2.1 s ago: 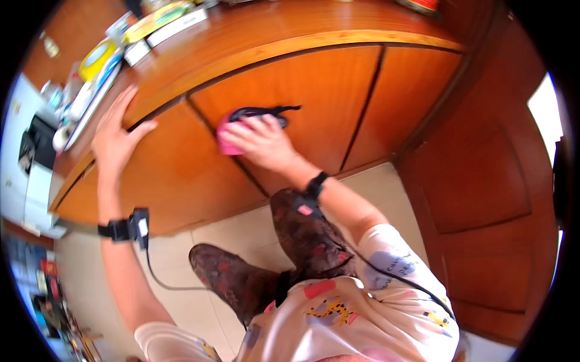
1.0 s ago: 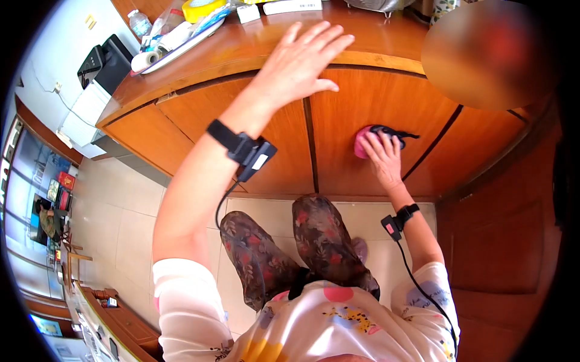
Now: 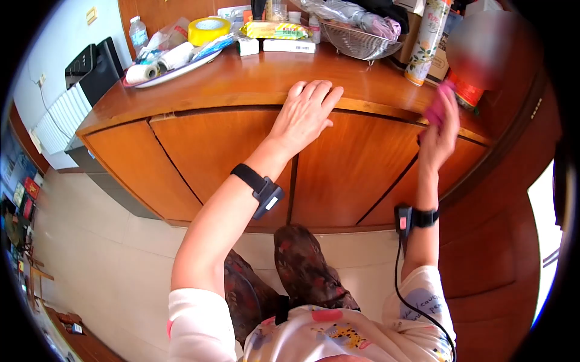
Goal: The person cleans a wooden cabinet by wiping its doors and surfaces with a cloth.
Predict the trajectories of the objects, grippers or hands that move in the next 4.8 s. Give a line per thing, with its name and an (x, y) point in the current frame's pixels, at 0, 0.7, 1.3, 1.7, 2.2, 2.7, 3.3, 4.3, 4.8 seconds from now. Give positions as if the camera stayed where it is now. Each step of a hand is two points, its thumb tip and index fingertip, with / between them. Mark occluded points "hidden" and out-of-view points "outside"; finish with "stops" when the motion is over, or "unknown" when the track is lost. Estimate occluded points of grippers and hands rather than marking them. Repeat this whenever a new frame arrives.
pink cloth with black trim: (436, 109) (211, 77) (403, 118) (406, 153) (398, 138) (397, 152) (409, 147) (405, 146) (378, 151)
left hand: (328, 118)/(340, 91) (221, 168)/(217, 147) (303, 132)/(315, 96) (346, 117)/(376, 85) (359, 117)/(375, 90) stops
right hand: (428, 103)/(427, 81) (176, 104)/(175, 91) (387, 122)/(395, 98) (385, 174)/(395, 153) (395, 142)/(412, 124) (385, 154)/(406, 142) (402, 156)/(419, 137) (395, 162)/(412, 141) (370, 169)/(385, 145)

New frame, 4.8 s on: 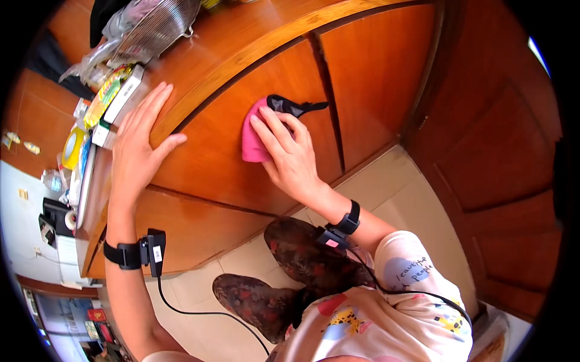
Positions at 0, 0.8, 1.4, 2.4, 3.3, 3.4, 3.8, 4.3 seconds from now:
pink cloth with black trim: (265, 127) (199, 176) (212, 155) (318, 116) (318, 180) (303, 182) (265, 184) (315, 187)
left hand: (184, 130)/(174, 78) (183, 128)/(169, 81) (188, 132)/(172, 82) (178, 128)/(171, 80) (184, 126)/(176, 79) (198, 125)/(190, 69) (187, 131)/(182, 77) (177, 132)/(169, 85)
right hand: (276, 150)/(262, 117) (211, 189)/(183, 184) (189, 186)/(166, 176) (301, 129)/(324, 106) (330, 168)/(320, 164) (314, 171)/(305, 166) (277, 171)/(280, 172) (330, 173)/(320, 171)

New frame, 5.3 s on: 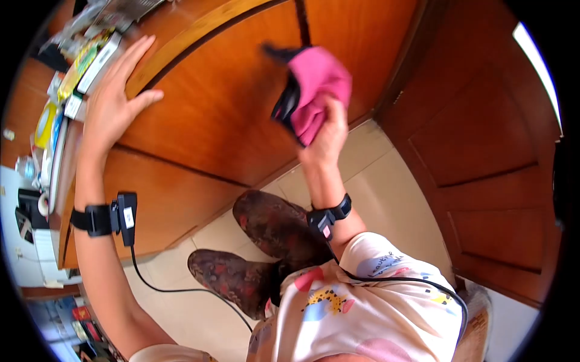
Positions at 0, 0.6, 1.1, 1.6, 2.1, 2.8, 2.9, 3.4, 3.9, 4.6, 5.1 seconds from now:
pink cloth with black trim: (314, 91) (347, 13) (399, 19) (409, 3) (336, 58) (384, 65) (368, 81) (357, 51) (359, 96) (332, 69) (335, 120)
left hand: (153, 92)/(151, 40) (154, 99)/(152, 41) (150, 100)/(151, 40) (155, 102)/(155, 41) (150, 101)/(153, 44) (152, 98)/(156, 43) (151, 98)/(153, 45) (145, 98)/(153, 44) (148, 101)/(146, 50) (141, 104)/(140, 52) (150, 97)/(143, 49)
right hand: (315, 94)/(315, 80) (321, 24)/outside (375, 19)/(401, 17) outside (313, 57)/(343, 39) (374, 64)/(387, 67) (358, 79)/(372, 82) (347, 51)/(375, 40) (349, 95)/(362, 97) (314, 77)/(341, 64) (337, 114)/(339, 112)

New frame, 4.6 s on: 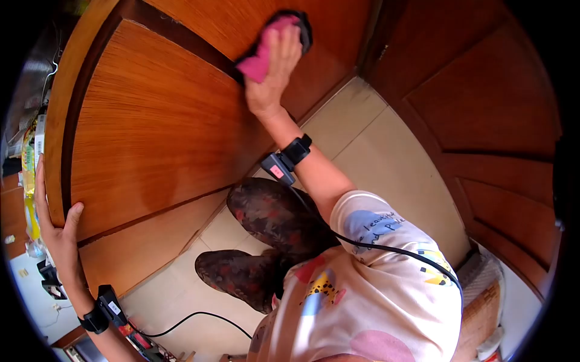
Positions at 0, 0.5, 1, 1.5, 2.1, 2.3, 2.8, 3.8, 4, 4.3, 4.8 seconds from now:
pink cloth with black trim: (274, 45) (311, 92) (308, 85) (319, 98) (313, 99) (329, 86) (350, 66) (318, 91) (325, 80) (360, 14) (361, 2)
left hand: (73, 205)/(42, 167) (73, 199)/(41, 166) (67, 201)/(41, 177) (65, 215)/(40, 199) (65, 217)/(41, 201) (67, 223)/(44, 208) (70, 227)/(48, 213) (71, 212)/(42, 191) (74, 205)/(41, 174) (80, 204)/(42, 169) (77, 209)/(43, 179)
right hand: (252, 64)/(284, 34) (312, 85)/(314, 80) (302, 84)/(320, 78) (316, 94)/(318, 91) (320, 92)/(319, 89) (339, 74)/(336, 70) (357, 49)/(349, 45) (321, 85)/(321, 84) (338, 61)/(334, 62) (366, 2)/outside (347, 12)/(368, 2)

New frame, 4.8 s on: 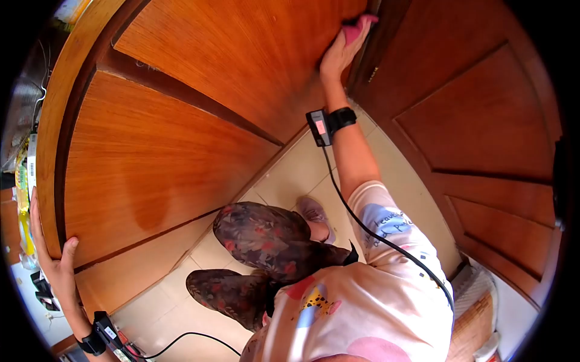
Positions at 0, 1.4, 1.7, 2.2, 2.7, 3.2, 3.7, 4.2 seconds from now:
pink cloth with black trim: (357, 28) (272, 202) (279, 219) (281, 174) (386, 63) outside (369, 45) (360, 37)
left hand: (71, 233)/(37, 201) (114, 268)/(38, 264) (268, 254)/(251, 196) (306, 200)/(290, 170) unknown
right hand: (343, 38)/(364, 28) (299, 182)/(272, 182) (293, 201)/(274, 199) (332, 176)/(311, 149) (412, 49)/(392, 34) outside (369, 19)/(372, 20) (354, 45)/(369, 40)

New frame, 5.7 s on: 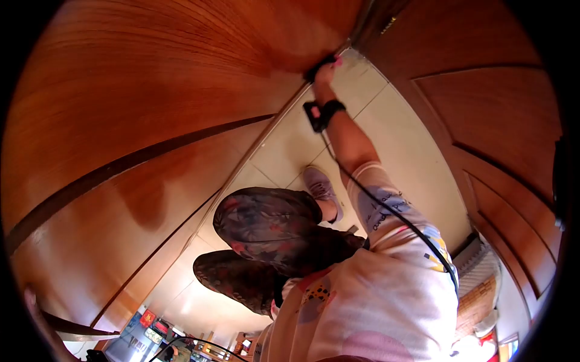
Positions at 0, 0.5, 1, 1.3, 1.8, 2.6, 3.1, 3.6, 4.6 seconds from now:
pink cloth with black trim: (324, 66) (252, 138) (229, 133) (186, 125) (128, 128) (159, 203) (99, 278) (93, 305) (108, 322)
right hand: (323, 67)/(313, 64) (264, 108)/(250, 111) unknown

